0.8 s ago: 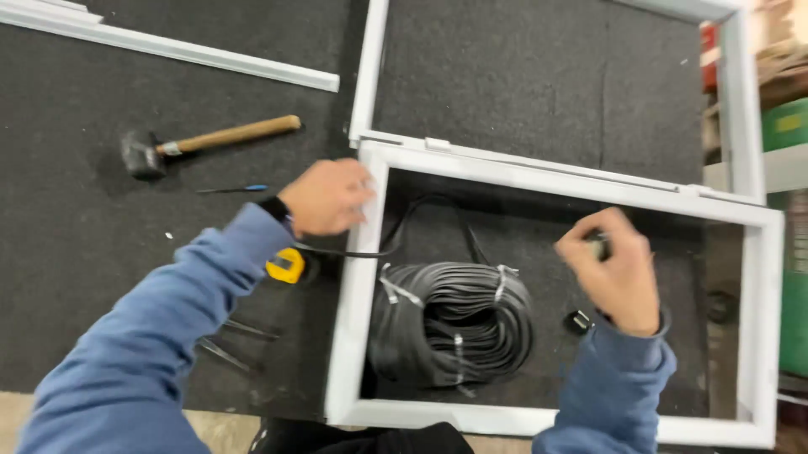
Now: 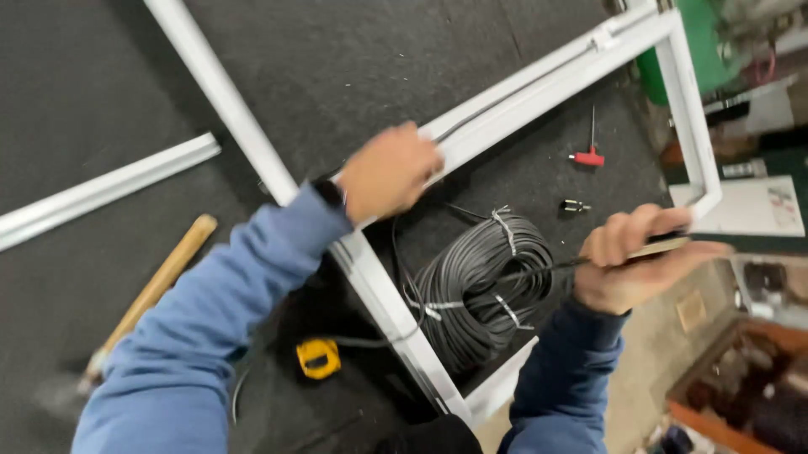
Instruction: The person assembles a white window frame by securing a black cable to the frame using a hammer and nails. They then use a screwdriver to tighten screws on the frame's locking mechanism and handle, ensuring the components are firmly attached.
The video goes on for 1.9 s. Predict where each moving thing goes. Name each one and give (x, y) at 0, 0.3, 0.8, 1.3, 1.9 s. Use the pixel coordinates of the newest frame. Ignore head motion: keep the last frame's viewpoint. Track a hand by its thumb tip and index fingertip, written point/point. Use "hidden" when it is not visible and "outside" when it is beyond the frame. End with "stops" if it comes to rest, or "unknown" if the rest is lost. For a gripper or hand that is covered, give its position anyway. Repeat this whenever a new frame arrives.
long screwdriver with black and cream handle: (600, 259) (626, 148) (599, 96) (581, 100) (573, 93)
black rubber seal strip: (444, 135) (470, 123) (488, 119) stops
left hand: (435, 195)/(429, 185) (473, 128)/(481, 118) (475, 131)/(512, 105) stops
right hand: (716, 248)/(655, 224) (736, 149)/(697, 136) (693, 76)/(669, 62) (666, 65)/(637, 66) (656, 54)/(621, 69)

